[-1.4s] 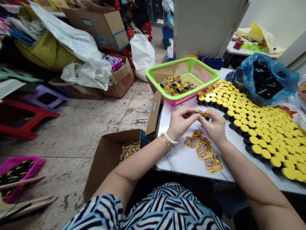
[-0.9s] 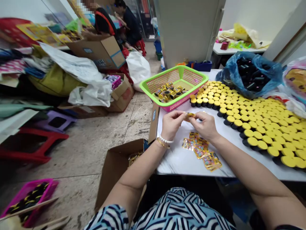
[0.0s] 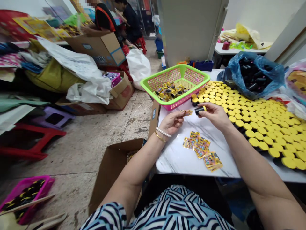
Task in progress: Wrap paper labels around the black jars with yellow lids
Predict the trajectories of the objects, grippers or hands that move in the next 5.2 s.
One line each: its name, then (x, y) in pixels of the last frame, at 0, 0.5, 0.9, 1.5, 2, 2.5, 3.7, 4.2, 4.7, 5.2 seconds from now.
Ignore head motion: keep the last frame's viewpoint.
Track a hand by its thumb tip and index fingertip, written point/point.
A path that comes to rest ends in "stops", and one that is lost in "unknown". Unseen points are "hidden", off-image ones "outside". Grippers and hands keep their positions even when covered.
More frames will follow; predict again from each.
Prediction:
yellow printed label: (188, 113) (187, 111) (186, 112) (194, 106) (188, 109) (188, 109) (188, 116) (189, 114) (188, 119) (190, 116)
black jar with yellow lid: (200, 111) (195, 110) (194, 112) (201, 108) (193, 109) (189, 110) (190, 117) (190, 115) (189, 119) (191, 116)
left hand: (186, 112)/(186, 112) (185, 111)/(185, 110) (185, 111)/(185, 111) (190, 107)/(187, 103) (195, 110)/(193, 106) (194, 112)/(193, 106) (190, 105)/(191, 116) stops
right hand: (198, 113)/(197, 106) (194, 112)/(195, 104) (192, 115)/(193, 107) (198, 110)/(199, 103) (199, 114)/(196, 107) (195, 115)/(194, 108) (192, 117)/(193, 113) (193, 117)/(194, 114) (191, 120)/(191, 116) (192, 119)/(193, 116)

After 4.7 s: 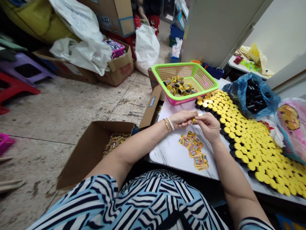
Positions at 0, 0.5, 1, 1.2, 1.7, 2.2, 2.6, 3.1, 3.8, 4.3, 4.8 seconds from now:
yellow printed label: (193, 119) (196, 117) (181, 86) hidden hidden hidden hidden hidden hidden hidden hidden
black jar with yellow lid: (194, 120) (196, 118) (181, 86) hidden hidden hidden hidden hidden hidden hidden hidden
yellow printed label: (184, 141) (184, 141) (184, 141) (184, 141) (184, 141) (185, 141) (198, 127) (205, 117) stops
left hand: (200, 110)/(195, 119) (199, 109)/(194, 119) (187, 91)/(183, 84) (194, 121)/(193, 115) (194, 136)/(192, 134) (186, 143)/(186, 143) (197, 129)/(197, 129) (202, 121)/(197, 122) (205, 116)/(200, 118) (208, 116)/(202, 115) (210, 117)/(206, 117)
right hand: (195, 121)/(196, 118) (197, 121)/(198, 119) (224, 122)/(229, 123) (225, 133)/(233, 131) (228, 135)/(235, 129) (205, 122)/(209, 123) (201, 129)/(196, 131) (207, 115)/(204, 119) (206, 117)/(203, 118) (208, 117)/(206, 119) (207, 118)/(203, 122)

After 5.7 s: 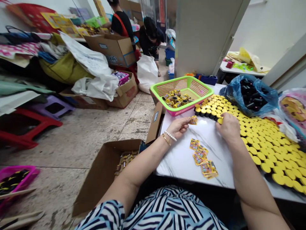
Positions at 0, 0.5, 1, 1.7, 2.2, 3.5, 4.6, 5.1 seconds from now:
yellow printed label: (193, 120) (195, 120) (195, 122) (193, 121) (193, 123) (196, 129) (176, 96) hidden
black jar with yellow lid: (220, 121) (203, 119) (202, 122) (199, 121) (195, 124) (197, 129) (177, 95) hidden
black jar with yellow lid: hidden hidden hidden hidden hidden hidden (229, 133) (213, 133)
left hand: (192, 119)/(193, 118) (193, 119)/(193, 118) (194, 119)/(195, 120) (197, 123)/(196, 120) (199, 126)/(199, 122) (197, 120)/(198, 129) (183, 99)/(181, 93) (195, 141)/(193, 141)
right hand: (217, 121)/(220, 116) (203, 120)/(205, 116) (200, 123)/(204, 119) (200, 126)/(201, 117) (197, 129)/(198, 122) (198, 129)/(198, 125) (225, 131)/(232, 130) (212, 134)/(213, 128)

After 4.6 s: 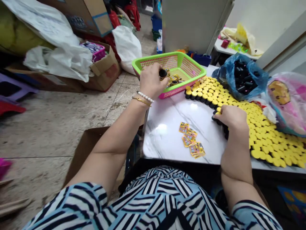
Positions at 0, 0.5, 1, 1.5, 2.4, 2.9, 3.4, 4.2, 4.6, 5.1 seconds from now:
yellow printed label: (184, 128) (185, 130) (186, 110) (186, 110) (182, 108) (183, 106) (182, 105) (186, 104) (180, 110) (179, 108)
black jar with yellow lid: (217, 116) (201, 117) hidden hidden hidden (196, 107) (191, 105) (193, 104) (184, 110) (181, 108)
left hand: (170, 79)/(167, 71) (183, 126)/(182, 126) (188, 113)/(182, 103) (182, 106)/(180, 111) (183, 111)/(179, 110) (181, 106)/(182, 106) (180, 105)/(181, 103) (182, 108)/(180, 101) (186, 114)/(184, 108) (185, 111)/(184, 106)
right hand: (214, 115)/(220, 114) (201, 118)/(202, 112) (186, 109)/(187, 114) (191, 105)/(191, 116) (183, 110)/(184, 115) (196, 108)/(194, 103) (191, 108)/(194, 101) (190, 109)/(193, 103) (184, 116)/(186, 105) (183, 114)/(186, 109)

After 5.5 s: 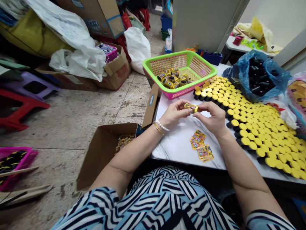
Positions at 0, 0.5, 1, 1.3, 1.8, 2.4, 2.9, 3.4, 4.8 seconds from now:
yellow printed label: (190, 108) (192, 115) (193, 113) (190, 116) (191, 116) (193, 117) (177, 76) (177, 81) hidden
black jar with yellow lid: (192, 109) (194, 115) (194, 114) (191, 116) (192, 116) (193, 117) (177, 76) (178, 81) hidden
black jar with yellow lid: hidden hidden hidden hidden hidden hidden hidden (239, 112) (219, 112)
left hand: (193, 110)/(191, 105) (194, 109)/(193, 111) (194, 108)/(194, 114) (193, 105)/(194, 116) (193, 106)/(193, 117) (193, 108)/(194, 114) (180, 73)/(173, 78) (186, 90)/(180, 80) (199, 131)/(199, 132)
right hand: (193, 115)/(197, 108) (197, 114)/(197, 111) (197, 112)/(199, 109) (194, 118)/(195, 114) (194, 119)/(194, 113) (194, 118)/(194, 113) (232, 118)/(238, 117) (229, 107)/(234, 108) (219, 113)/(219, 108)

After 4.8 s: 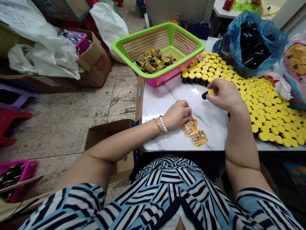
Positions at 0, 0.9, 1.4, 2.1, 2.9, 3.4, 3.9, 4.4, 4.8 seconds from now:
yellow printed label: (187, 128) (183, 92) (180, 94) (175, 94) (175, 97) (178, 94) (174, 97) (173, 97) (170, 94)
black jar with yellow lid: (208, 95) (192, 104) (193, 100) (194, 94) (184, 97) (187, 94) (178, 98) (176, 97) (173, 95)
left hand: (190, 118)/(190, 119) (180, 88)/(176, 93) (181, 93)/(177, 95) (176, 94)/(176, 94) (176, 91)/(176, 94) (176, 91)/(173, 87) (182, 98)/(182, 96) (175, 92)/(179, 90) (177, 96)/(177, 93)
right hand: (209, 95)/(208, 90) (183, 94)/(182, 96) (177, 99)/(178, 101) (190, 98)/(187, 83) (181, 103)/(179, 88) (181, 102)/(182, 90) (181, 104)/(179, 83) (180, 102)/(179, 96) (177, 98)/(179, 95)

